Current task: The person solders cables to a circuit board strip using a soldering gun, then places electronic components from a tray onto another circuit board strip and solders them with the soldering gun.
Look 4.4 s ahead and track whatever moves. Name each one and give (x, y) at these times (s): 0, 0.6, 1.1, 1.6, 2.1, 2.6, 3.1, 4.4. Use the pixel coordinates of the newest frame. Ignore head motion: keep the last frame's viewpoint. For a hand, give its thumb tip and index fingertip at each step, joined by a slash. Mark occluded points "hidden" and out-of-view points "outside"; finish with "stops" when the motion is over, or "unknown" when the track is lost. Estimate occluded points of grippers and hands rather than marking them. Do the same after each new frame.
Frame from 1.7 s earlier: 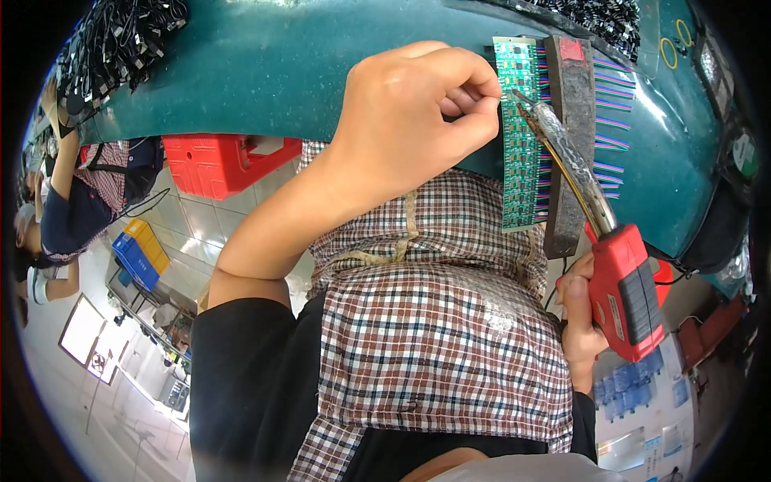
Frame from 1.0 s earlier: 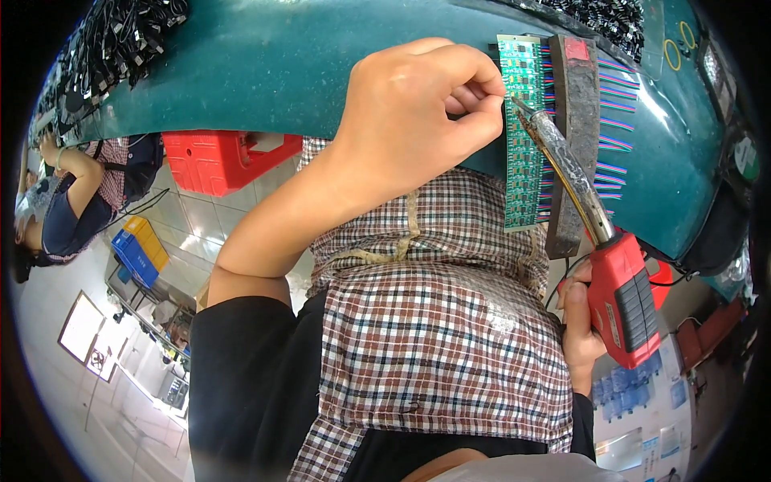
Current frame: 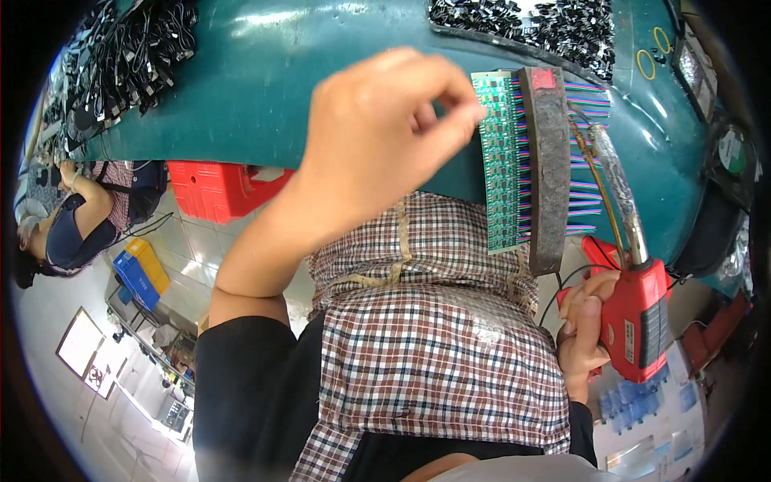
red soldering gun: (637, 289) (648, 292) (625, 289) (600, 278) (594, 270) (595, 273) (597, 279) (633, 298)
left hand: (468, 110)/(464, 102) outside (467, 145)/(474, 136) (464, 144)/(470, 133) (467, 144)/(471, 133) (468, 142)/(472, 131) (468, 142)/(472, 134) outside
right hand: (582, 297)/(585, 284) (596, 299)/(594, 295) (576, 300)/(580, 305) (559, 301)/(566, 290) (554, 293)/(558, 291) (555, 297)/(562, 290) (556, 300)/(560, 294) (583, 303)/(585, 302)

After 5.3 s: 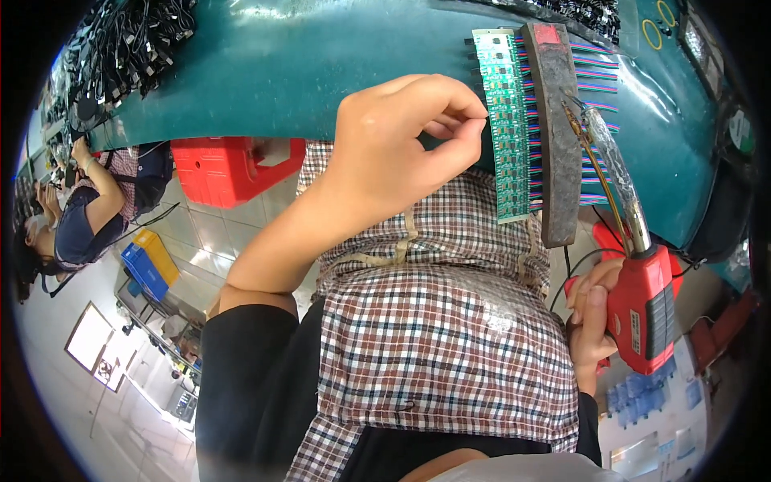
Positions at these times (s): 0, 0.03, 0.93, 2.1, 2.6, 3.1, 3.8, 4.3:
red soldering gun: (642, 276) (642, 276) (609, 260) (607, 255) (608, 258) (623, 261) (669, 272) (704, 219)
right hand: (588, 285)/(589, 286) (586, 286)/(588, 287) (568, 283)/(572, 273) (568, 278)/(572, 270) (572, 280)/(574, 273) (574, 281)/(578, 276) (623, 271)/(619, 269) (670, 221)/(662, 202)

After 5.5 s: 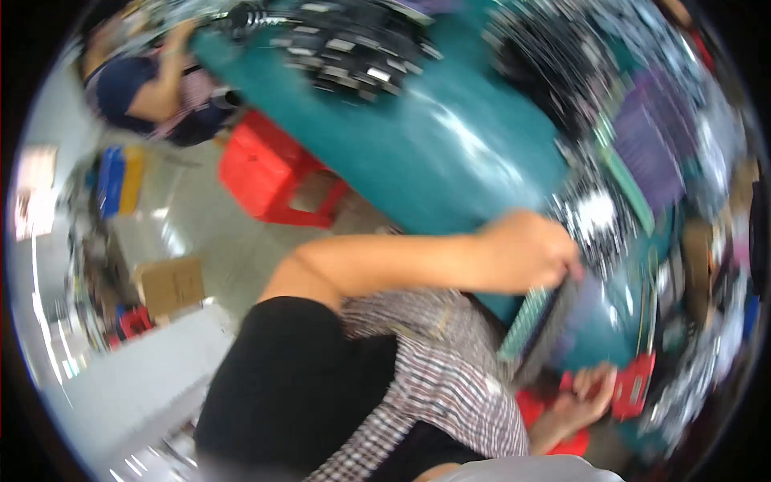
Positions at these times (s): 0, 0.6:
red soldering gun: (636, 374) (652, 397)
left hand: (558, 275)/(563, 267) (518, 286)/(525, 284)
right hand: (613, 372)/(601, 379) (641, 369)/(643, 366)

